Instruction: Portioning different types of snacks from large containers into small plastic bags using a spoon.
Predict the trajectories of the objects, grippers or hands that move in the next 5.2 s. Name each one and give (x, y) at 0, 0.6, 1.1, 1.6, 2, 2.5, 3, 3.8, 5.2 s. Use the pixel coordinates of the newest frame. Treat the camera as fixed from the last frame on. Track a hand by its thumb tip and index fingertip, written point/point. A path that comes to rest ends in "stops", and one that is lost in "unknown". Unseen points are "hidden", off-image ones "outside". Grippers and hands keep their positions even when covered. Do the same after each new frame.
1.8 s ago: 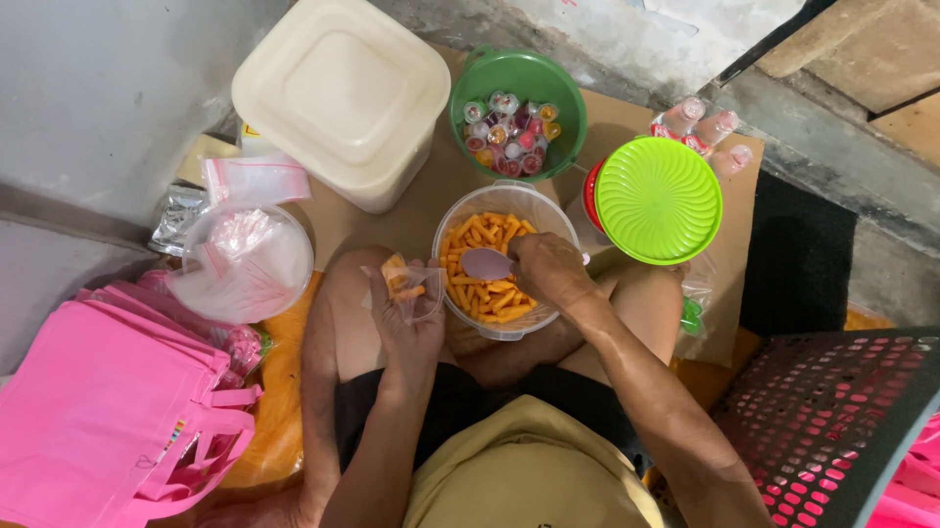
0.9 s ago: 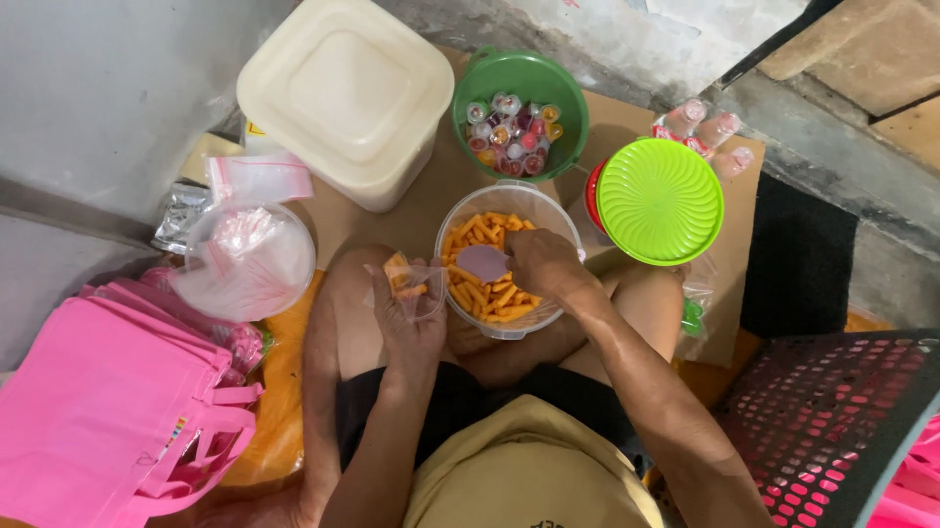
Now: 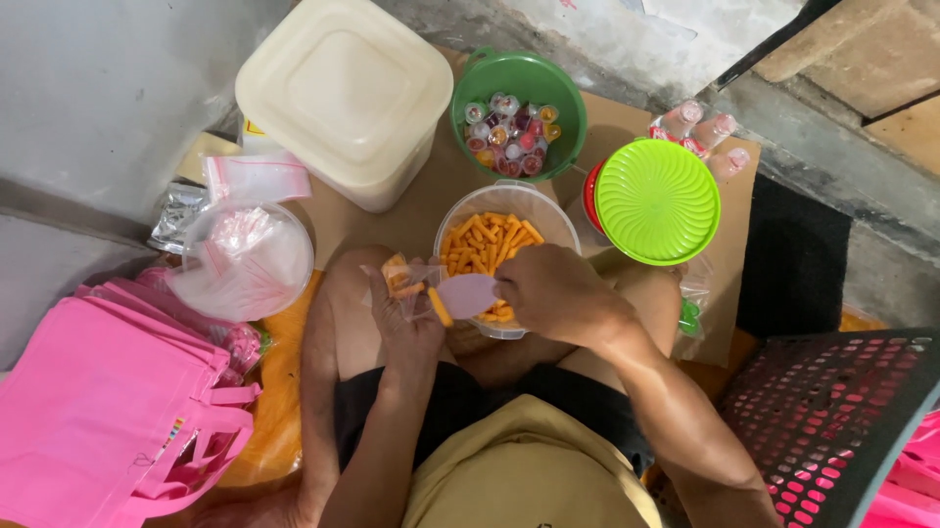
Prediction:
pink plastic spoon: (474, 295) (498, 272) (490, 274) (480, 277) (480, 269) (479, 264) (491, 277) (499, 274) (494, 297)
right hand: (501, 289)/(499, 288) (529, 275)/(524, 272) (516, 271)/(509, 271) (507, 276)/(500, 273) (500, 268)/(496, 263) (505, 264)/(499, 256) (523, 279)/(514, 272) (523, 269)/(527, 268) (520, 294)/(516, 293)

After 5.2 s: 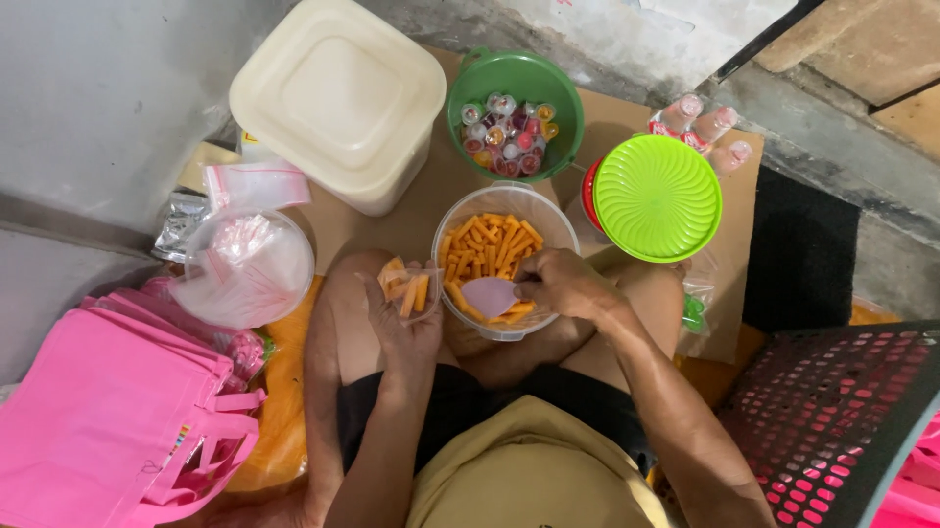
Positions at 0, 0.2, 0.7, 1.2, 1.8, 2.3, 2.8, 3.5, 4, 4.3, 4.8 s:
pink plastic spoon: (493, 295) (501, 298) (465, 305) (481, 271) (515, 268) stops
small clear bag of orange sticks: (405, 287) (405, 287) (405, 287) (402, 288) (429, 284) (513, 286) (525, 297) (526, 296) (526, 299) (527, 299) (526, 323)
left hand: (354, 274)/(394, 272) (357, 274)/(394, 272) (356, 276)/(394, 274) (356, 273)/(395, 273) (414, 279)/(444, 264) (492, 303)/(477, 270) (524, 309)/(498, 275) (509, 312)/(486, 263) (500, 315)/(487, 263) (497, 315)/(486, 263) (473, 324)/(484, 272)
right hand: (519, 291)/(516, 290) (526, 294)/(522, 292) (488, 295)/(491, 292) (513, 284)/(517, 268) (461, 335)/(478, 309) (569, 285)/(577, 290) (580, 283)/(578, 288) stops

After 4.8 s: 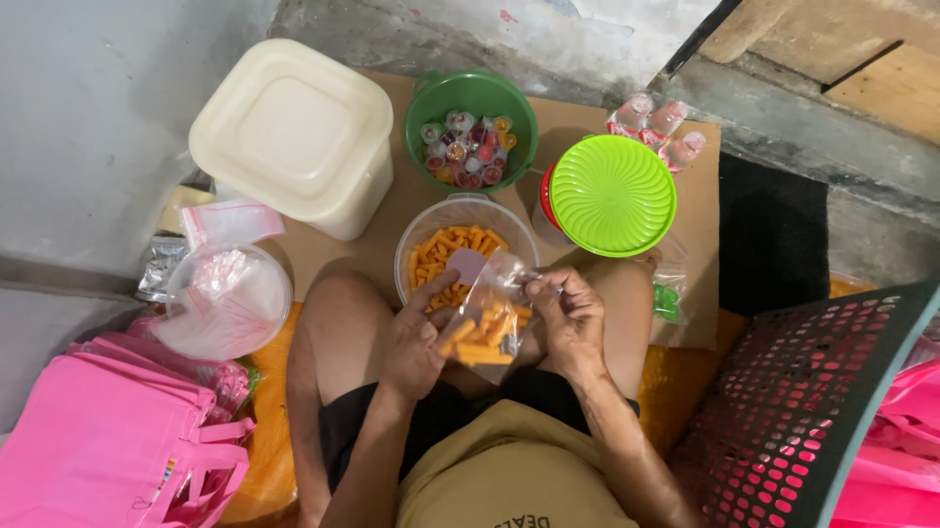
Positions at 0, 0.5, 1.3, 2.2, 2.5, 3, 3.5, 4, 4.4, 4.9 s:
small clear bag of orange sticks: (485, 320) (477, 326) (479, 334) (484, 345) (494, 342) (501, 339) (507, 334) (516, 333) (528, 334) (599, 323)
left hand: (432, 325)/(446, 274) (472, 310)/(452, 280) (484, 314)/(453, 266) (482, 331)/(452, 269) (490, 334)/(468, 279) (482, 330)/(464, 287) (473, 331)/(454, 290) (475, 329)/(453, 308) (495, 334)/(472, 309) (488, 322)/(460, 304)
right hand: (531, 279)/(531, 281) (500, 308)/(508, 278) (496, 305)/(511, 288) (498, 325)/(513, 314) (498, 327)/(515, 317) (519, 315)/(544, 317) (538, 306)/(566, 312) (544, 298)/(565, 302) (561, 310)/(585, 286) (626, 289)/(649, 298)

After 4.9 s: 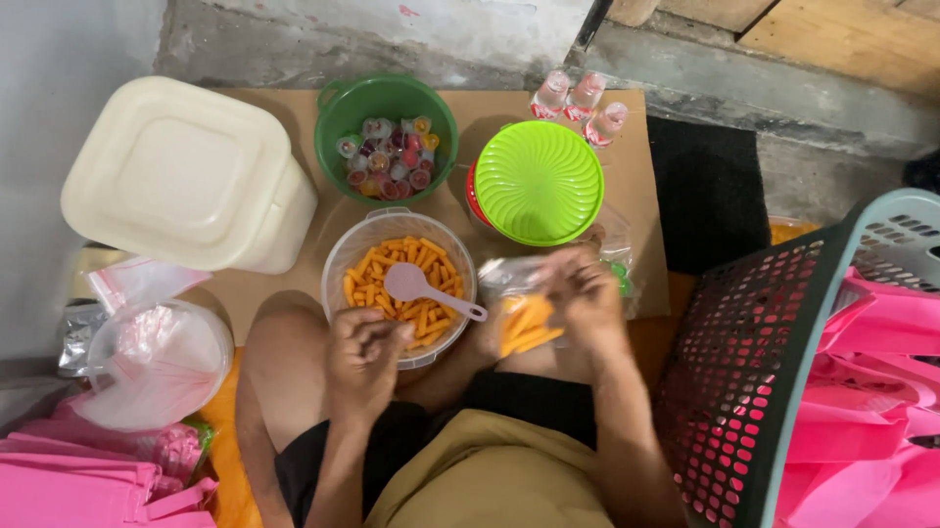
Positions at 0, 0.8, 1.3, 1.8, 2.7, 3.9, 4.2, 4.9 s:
pink plastic spoon: (421, 289) (426, 290) (370, 268) (400, 141) stops
small clear bag of orange sticks: (521, 311) (587, 264) (614, 245) stops
lime green ribbed lid: (539, 182) (539, 182) (530, 195) (406, 286) (400, 283) (510, 61) (502, 59) (502, 59)
clear round tub of orange sticks: (399, 287) (399, 287) (399, 287) (399, 287) (412, 358) (486, 132) stops
cream square container: (282, 230) (282, 230) (282, 230) (282, 230) (282, 230) (282, 230) (290, 220) (355, 276)
cream square lid: (176, 173) (176, 173) (176, 173) (176, 173) (176, 173) (176, 173) (181, 166) (331, 248)
left hand: (407, 330)/(378, 316) (438, 319)/(439, 290) (380, 286)/(385, 260) (343, 227)/(305, 200) (354, 292)/(327, 300) (204, 296)/(204, 295) (189, 236)/(183, 261) (377, 312)/(379, 302)
right hand: (543, 273)/(563, 279) (616, 219)/(627, 224) (576, 224)/(587, 229) (467, 285)/(482, 272) (444, 277)/(472, 266) (534, 103)/(530, 106) (519, 131)/(533, 131) (418, 239)/(425, 213)

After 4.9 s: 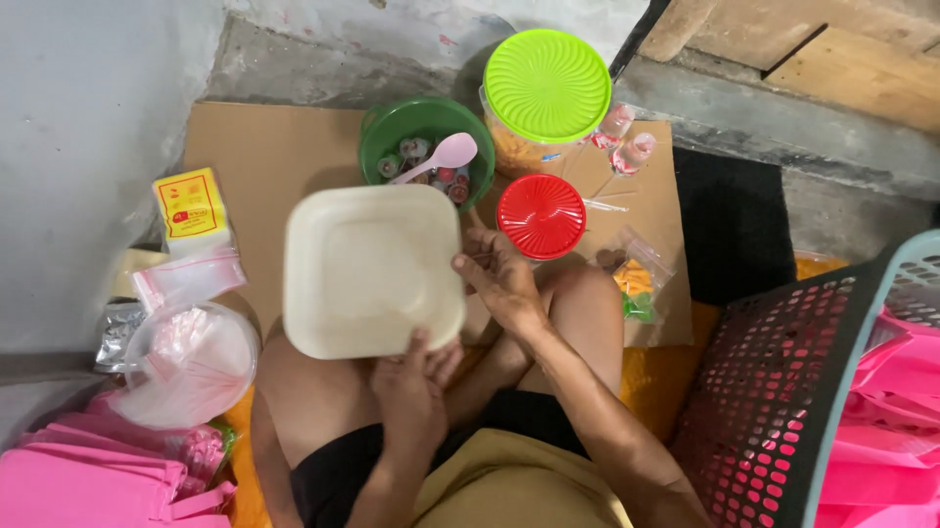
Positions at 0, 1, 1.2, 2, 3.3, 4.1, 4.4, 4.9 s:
cream square container: (385, 293) (423, 348) (422, 340) (417, 310) (415, 288) stops
cream square lid: (374, 270) (430, 330) (428, 336) (568, 99) (542, 77) stops
small clear zip bag: hidden hidden hidden hidden hidden (82, 330) (182, 339) (355, 316)
left hand: (417, 336)/(416, 325) (271, 334)/(359, 281) (277, 321)/(347, 295) (349, 313)/(324, 287) (184, 345)/(169, 329) (107, 343)/(125, 340) (166, 352)/(174, 357) (386, 362)/(368, 333)
right hand: (459, 264)/(466, 237) (454, 255)/(480, 238) (455, 259)/(475, 241) (608, 141)/(615, 143) (549, 264)/(565, 262) (553, 261)/(565, 261) (565, 283)/(567, 284) (413, 331)/(418, 302)

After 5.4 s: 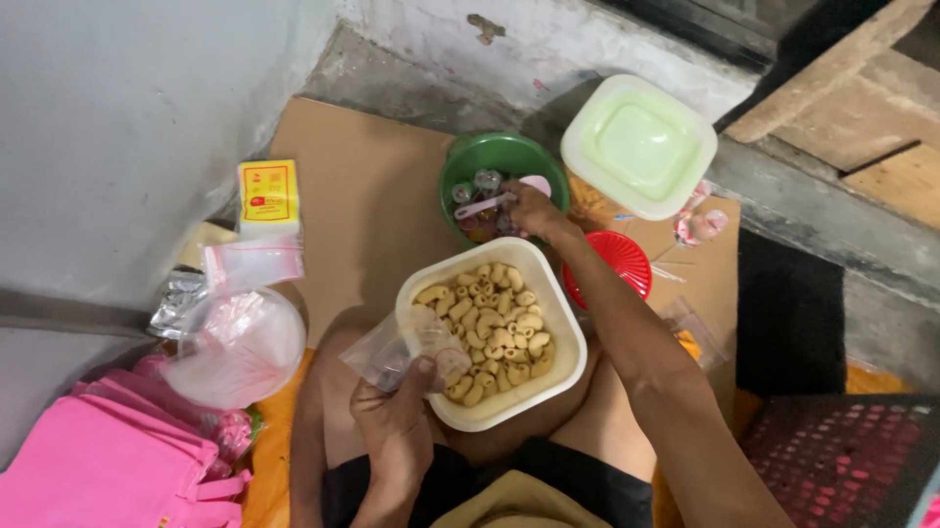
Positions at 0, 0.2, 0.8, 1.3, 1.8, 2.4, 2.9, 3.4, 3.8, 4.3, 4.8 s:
pink plastic spoon: (499, 199) (510, 199) (509, 153) (473, 306) (473, 321) (467, 325) (507, 287) (479, 283) (463, 301) (470, 356) (478, 354)
small clear zip bag: (405, 352) (408, 347) (378, 341) (412, 370) (441, 370) (428, 368) (367, 364) (384, 351) stops
left hand: (422, 364)/(423, 353) (419, 355)/(424, 353) (391, 343)/(399, 342) (441, 359)/(453, 370) (443, 363)/(455, 361) (422, 348)/(439, 348) (353, 347)/(356, 349) (376, 336)/(387, 333) (375, 339)/(384, 337) (364, 337)/(375, 335) (361, 341)/(374, 338)
right hand: (511, 207)/(502, 191) (504, 212)/(496, 200) (527, 195)/(536, 150) (474, 358)/(486, 320) (489, 361)/(502, 340) (466, 387)/(484, 338) (517, 325)/(523, 304) (491, 283)/(487, 289) (489, 317)/(487, 309) (496, 360)/(491, 346) (510, 363)/(501, 348)

